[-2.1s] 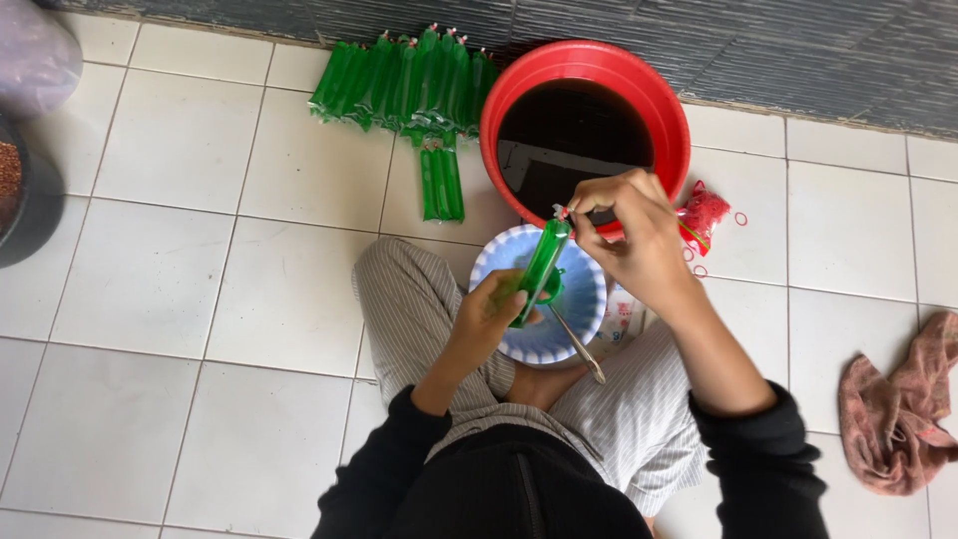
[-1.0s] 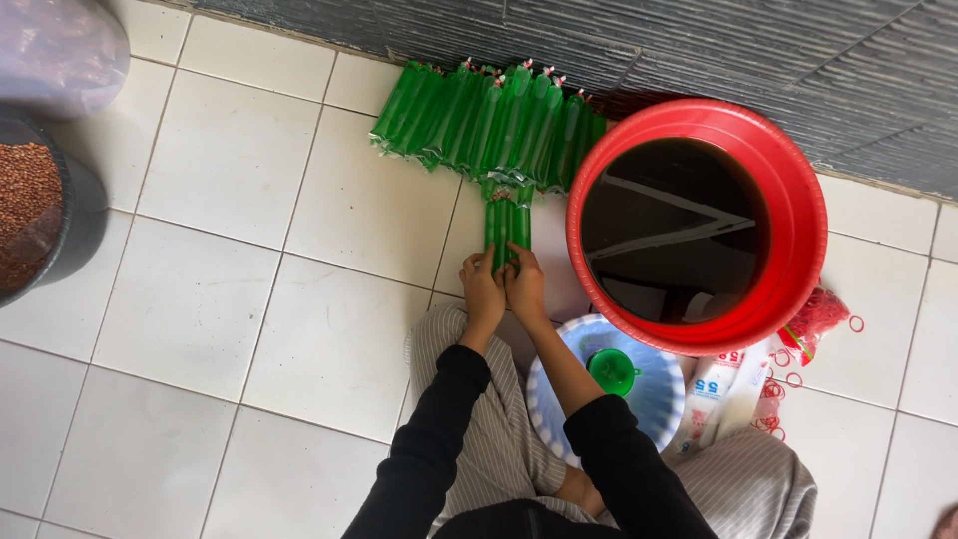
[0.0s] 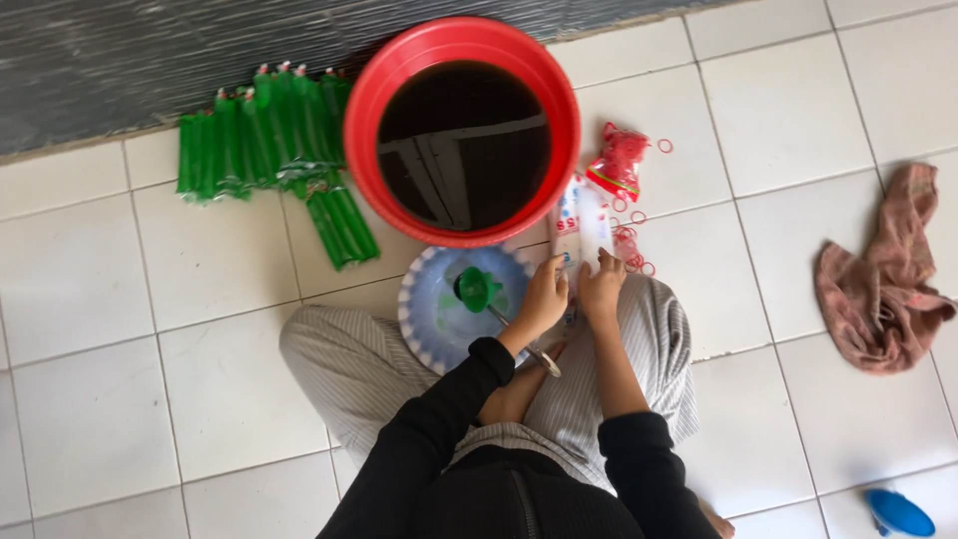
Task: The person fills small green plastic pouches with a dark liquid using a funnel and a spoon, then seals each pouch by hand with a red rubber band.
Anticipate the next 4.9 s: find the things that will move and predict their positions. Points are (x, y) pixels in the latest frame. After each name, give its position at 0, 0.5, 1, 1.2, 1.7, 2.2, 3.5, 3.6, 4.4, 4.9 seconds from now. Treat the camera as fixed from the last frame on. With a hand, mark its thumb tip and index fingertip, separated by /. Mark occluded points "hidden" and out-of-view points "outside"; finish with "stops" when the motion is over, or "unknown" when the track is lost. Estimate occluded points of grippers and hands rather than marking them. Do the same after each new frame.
narrow clear plastic pouch: hidden (601, 241) (579, 261) (551, 265) (424, 294) (385, 310) (423, 357) (419, 359) hidden hidden
green plastic funnel: (474, 287) (474, 287) (474, 287) (474, 287) (474, 287) (471, 289) (454, 315) (451, 314) (407, 282) (408, 267)
metal ladle spoon: (512, 329) (512, 329) (512, 329) (512, 329) (512, 329) (512, 329) (512, 329) (512, 329) (494, 307) (516, 188)
left hand: (560, 275)/(562, 256) (571, 256)/(569, 256) (581, 261)/(584, 243) (542, 259)/(540, 247) (377, 288)/(379, 285) (386, 305)/(384, 301) (444, 345)/(423, 325) (446, 343)/(398, 319) (410, 310)/(361, 280) (408, 292)/(363, 253)
right hand: (585, 265)/(602, 249) (576, 264)/(583, 264) (578, 269)/(573, 280) (543, 293)/(541, 298) (487, 318)/(485, 316) (490, 304)/(475, 299) (459, 373)/(455, 379) (457, 370)/(454, 376) (517, 321)/(518, 316) (535, 208)/(540, 202)

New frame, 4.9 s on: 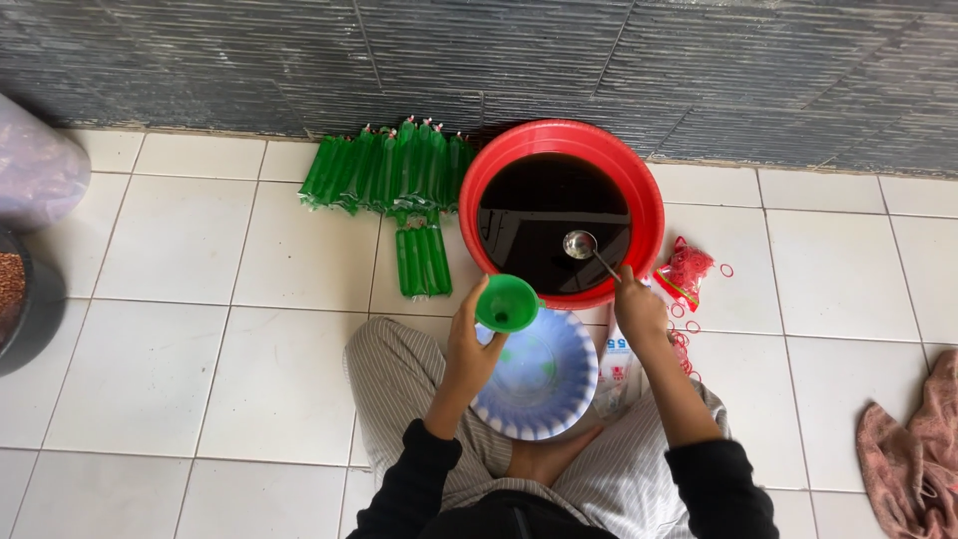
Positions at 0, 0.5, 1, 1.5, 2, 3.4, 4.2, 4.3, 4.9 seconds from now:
narrow clear plastic pouch: hidden hidden hidden hidden hidden hidden (540, 359) (538, 355) (521, 331)
green plastic funnel: (506, 304) (512, 326) (538, 307) (548, 295) (544, 293) (547, 303) (556, 291) (550, 285) (529, 279)
metal ladle spoon: (605, 265) (589, 279) (605, 305) (592, 334) (636, 281) (618, 315) (624, 323) (653, 292) (587, 293)
left hand: (507, 323)/(483, 279) (509, 343)/(498, 294) (532, 330)/(517, 283) (539, 312)/(519, 274) (541, 314)/(521, 268) (542, 319)/(525, 269) (564, 333)/(543, 244) (560, 328)/(538, 238) (544, 313)/(521, 237)
right hand: (615, 287)/(619, 283) (598, 283)/(595, 280) (620, 309)/(610, 304) (632, 366)/(611, 341) (652, 324)/(644, 295) (640, 316)/(632, 305) (678, 353)/(655, 333) (681, 328)/(669, 308) (593, 298)/(592, 293)

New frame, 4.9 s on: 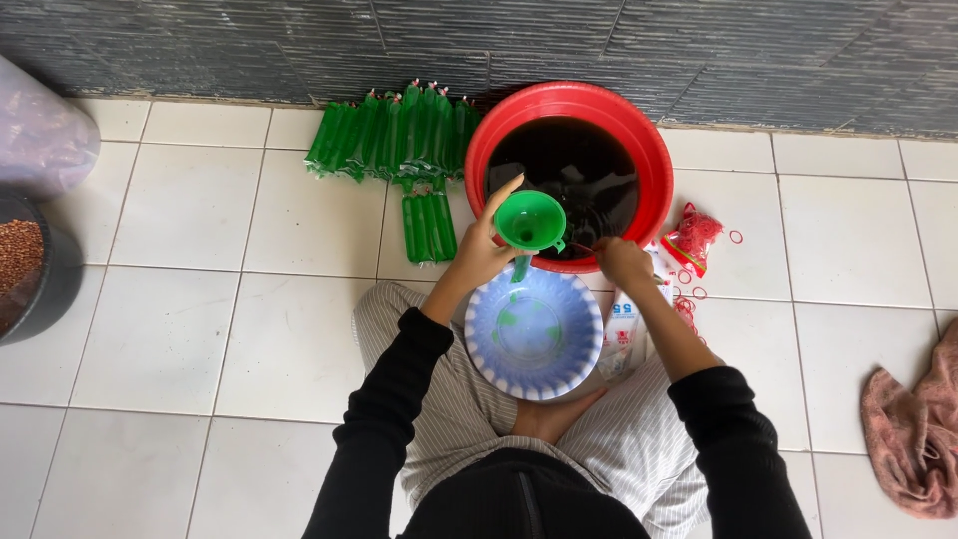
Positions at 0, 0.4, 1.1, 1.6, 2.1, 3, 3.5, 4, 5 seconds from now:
narrow clear plastic pouch: (521, 268) (513, 281) (554, 302) (542, 288) (530, 270) (514, 287) (518, 310) (522, 329) (521, 339)
green plastic funnel: (530, 220) (534, 237) (569, 261) (564, 228) (547, 218) (528, 248) (526, 290) (591, 300) hidden
metal ladle spoon: (590, 249) (622, 235) (629, 267) (626, 265) (617, 233) (571, 313) (549, 364) stops
left hand: (543, 250)/(521, 173) (543, 257)/(524, 191) (577, 284)/(567, 200) (565, 263)/(573, 168) (548, 252)/(554, 165) (534, 267)/(516, 198) (526, 299)/(503, 242) (528, 320)/(511, 272) (548, 328)/(562, 220)
right hand: (596, 254)/(596, 250) (633, 240)/(626, 237) (656, 278)/(650, 269) (676, 286)/(646, 265) (638, 254)/(627, 240) (574, 329)/(576, 316) (574, 311)/(564, 307) (614, 301)/(612, 299) (546, 323)/(544, 315)

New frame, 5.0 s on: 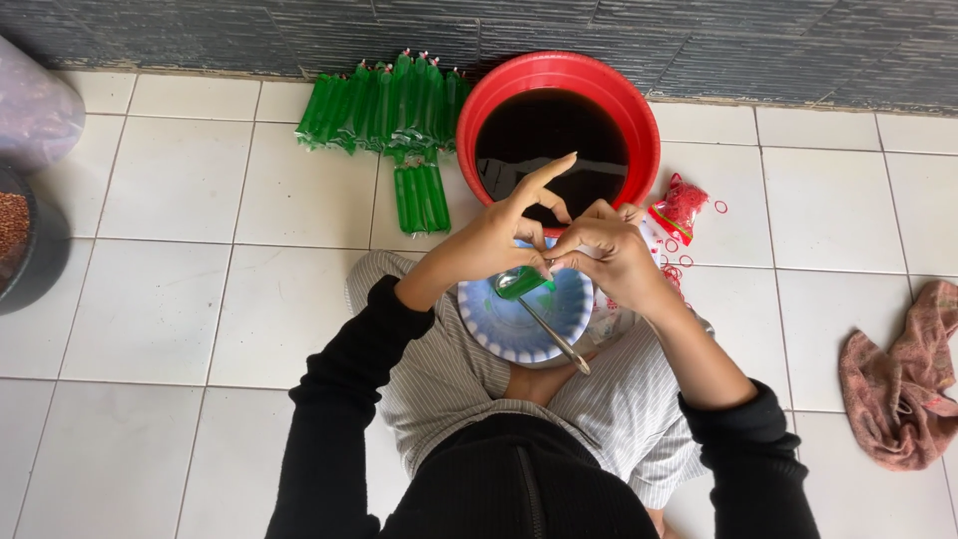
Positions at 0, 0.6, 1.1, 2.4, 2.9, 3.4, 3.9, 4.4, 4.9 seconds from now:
narrow clear plastic pouch: (525, 280) (560, 267) (609, 260) (525, 281) (538, 283) (541, 273) (858, 250) (693, 287) (558, 282)
red rubber band: hidden hidden hidden (547, 238) (557, 241) (592, 212) hidden hidden hidden
left hand: (552, 270)/(566, 158) (592, 248)/(579, 246) (621, 251)/(609, 257) (552, 261)/(539, 267) (560, 256)/(553, 261) (568, 234)/(556, 231) (775, 209)/(761, 205) (684, 178)/(676, 177) (649, 167)/(645, 166)
right hand: (550, 264)/(548, 257) (588, 228)/(588, 225) (679, 266)/(677, 264) (553, 233)/(546, 230) (569, 239)/(566, 236) (642, 225)/(621, 224) (660, 250)/(641, 254) (682, 162)/(673, 180) (599, 196)/(588, 191)

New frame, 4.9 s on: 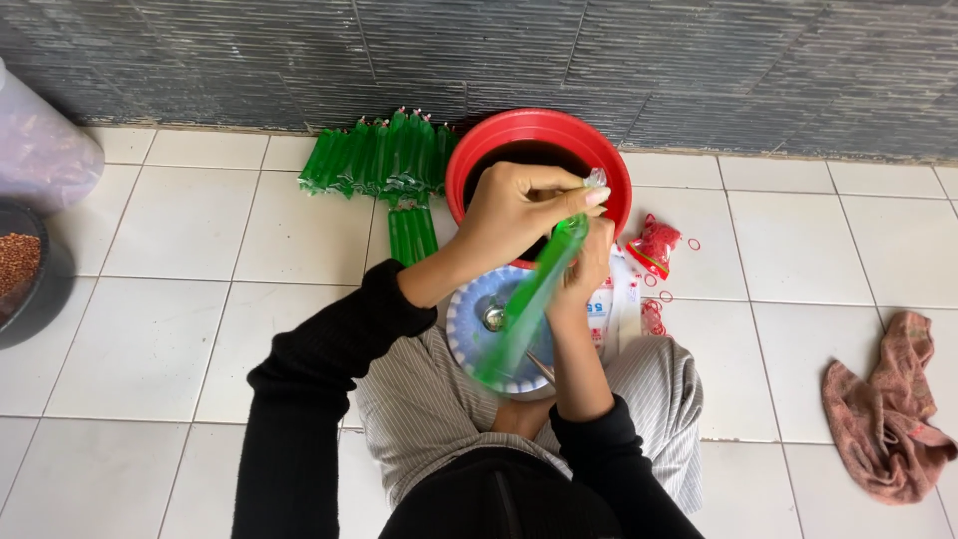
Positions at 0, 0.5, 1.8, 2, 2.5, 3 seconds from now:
narrow clear plastic pouch: (534, 296) (519, 265) (509, 239) (492, 246) (504, 297) (510, 288)
red rubber band: hidden (567, 224) hidden hidden (505, 271) (532, 264)
left hand: (604, 195)/(603, 196) (565, 203)/(561, 200) (517, 218)/(516, 216) (496, 227)/(497, 226) (503, 253)/(501, 262) (515, 253)/(511, 257)
right hand: (573, 229)/(563, 225) (582, 230)/(572, 242) (496, 241)/(497, 244) (484, 253)/(495, 260) (504, 269)/(506, 286) (535, 264)/(526, 245)

